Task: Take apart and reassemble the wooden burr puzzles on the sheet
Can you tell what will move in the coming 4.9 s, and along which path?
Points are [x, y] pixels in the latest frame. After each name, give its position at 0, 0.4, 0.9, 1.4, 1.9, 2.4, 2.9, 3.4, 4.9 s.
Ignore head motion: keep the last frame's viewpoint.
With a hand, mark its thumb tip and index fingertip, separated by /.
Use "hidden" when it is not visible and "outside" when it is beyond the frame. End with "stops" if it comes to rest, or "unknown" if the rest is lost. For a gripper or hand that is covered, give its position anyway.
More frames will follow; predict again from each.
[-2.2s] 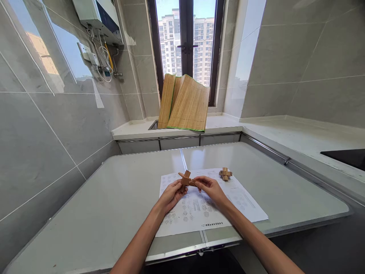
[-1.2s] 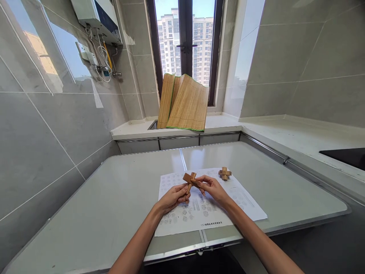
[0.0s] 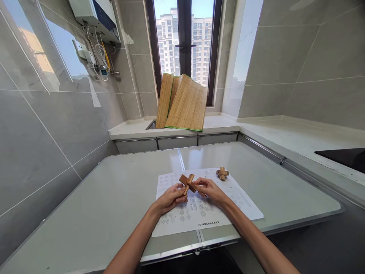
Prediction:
dark wooden cross puzzle: [188, 183] [188, 184] [202, 171] [209, 170] stops
left hand: [186, 189]/[188, 190] [182, 182]/[181, 189] [181, 180]/[179, 187] [182, 182]/[181, 187] stops
right hand: [195, 186]/[194, 187] [192, 191]/[190, 189] [203, 174]/[201, 176] [208, 171]/[207, 172] [193, 187]/[192, 189] [193, 187]/[192, 189] [193, 187]/[192, 189] [193, 187]/[192, 189] [195, 182]/[194, 185]

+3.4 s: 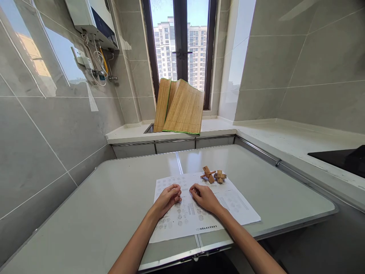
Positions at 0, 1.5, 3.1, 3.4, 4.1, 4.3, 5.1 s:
light wooden burr puzzle: [220, 177] [220, 177] [221, 174] [212, 174] [185, 193] stops
left hand: [181, 187]/[180, 190] [181, 187]/[180, 190] [180, 188]/[179, 191] [180, 188]/[179, 191] [192, 200]/[188, 185] [193, 202]/[188, 184] [191, 200]/[188, 187]
right hand: [192, 191]/[191, 194] [193, 186]/[193, 189] [225, 172]/[226, 171] [218, 171]/[219, 172] [193, 190]/[190, 188] stops

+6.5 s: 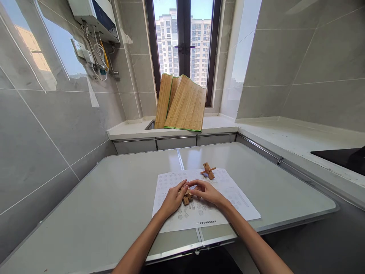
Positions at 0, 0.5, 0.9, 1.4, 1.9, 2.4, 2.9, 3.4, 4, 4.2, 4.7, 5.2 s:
light wooden burr puzzle: [187, 197] [187, 195] [186, 192] [187, 195] [187, 195] [186, 191] [189, 194] [187, 193] [176, 186] [167, 181] [163, 182] [163, 182]
left hand: [187, 187]/[188, 180] [186, 184]/[189, 180] [182, 180]/[187, 179] [186, 184]/[191, 181] [185, 183]/[189, 179] [182, 180]/[187, 182] [183, 183]/[186, 182] [193, 197]/[191, 185] [182, 191]/[178, 179] [172, 183]/[168, 175] [179, 193]/[182, 200] [181, 196]/[183, 203]
right hand: [191, 191]/[188, 186] [190, 198]/[186, 186] [191, 201]/[188, 187] [189, 192]/[190, 192] [190, 193]/[190, 191] [197, 180]/[195, 181] [193, 184]/[193, 187] [192, 186]/[193, 188] [191, 187]/[190, 186] [192, 188]/[190, 188] [192, 188]/[191, 192] [192, 188]/[191, 192]

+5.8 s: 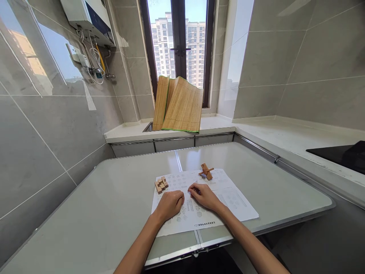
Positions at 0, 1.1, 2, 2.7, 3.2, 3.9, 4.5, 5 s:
dark wooden cross puzzle: [206, 172] [206, 172] [206, 172] [206, 172] [206, 172] [206, 171] [197, 176] [183, 190]
left hand: [179, 199]/[182, 205] [179, 199]/[182, 205] [178, 199]/[182, 205] [178, 199]/[182, 205] [178, 199]/[181, 205] [178, 199]/[182, 205] [179, 196]/[182, 199] [191, 201]/[184, 180]
right hand: [190, 190]/[189, 194] [190, 189]/[190, 194] [190, 189]/[190, 194] [190, 189]/[190, 194] [198, 180]/[197, 180] [199, 178]/[203, 166] [200, 174]/[206, 182] [191, 187]/[191, 187]

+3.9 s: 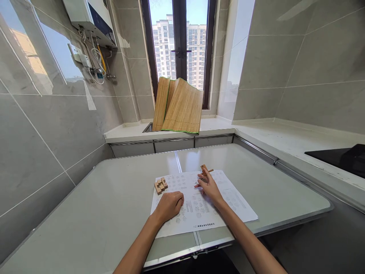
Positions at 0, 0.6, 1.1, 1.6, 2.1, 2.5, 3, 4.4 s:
dark wooden cross puzzle: [205, 172] [196, 177] [183, 191] [184, 192] [184, 194] [182, 193] [182, 194] [178, 184]
left hand: [178, 200]/[181, 207] [178, 197]/[182, 200] [190, 202]/[184, 181] [190, 203]/[185, 184] [190, 206]/[184, 185] [190, 205]/[183, 183] [189, 204]/[184, 185] [181, 187]/[179, 181]
right hand: [199, 180]/[203, 167] [200, 175]/[206, 183] [190, 189]/[191, 188] [190, 188]/[190, 190] [191, 189]/[189, 190] [190, 190]/[187, 191] [188, 191]/[187, 191] [193, 183]/[191, 181]

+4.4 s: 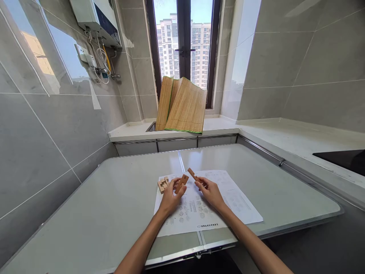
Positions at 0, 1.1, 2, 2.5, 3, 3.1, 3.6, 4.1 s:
dark wooden cross puzzle: [182, 183] [184, 188] [184, 189] [184, 189] [188, 190] [189, 191] stops
left hand: [185, 186]/[182, 180] [177, 180]/[182, 188] [178, 181]/[181, 187] [179, 181]/[181, 188] [183, 182]/[185, 187] [185, 185]/[186, 187] [187, 187]/[186, 187] [187, 187]/[187, 188]
right hand: [196, 182]/[195, 180] [195, 190]/[195, 188] [199, 184]/[197, 185] [199, 185]/[196, 184] [189, 201]/[187, 182] [189, 201]/[186, 183] [191, 198]/[187, 184] [191, 197]/[187, 184]

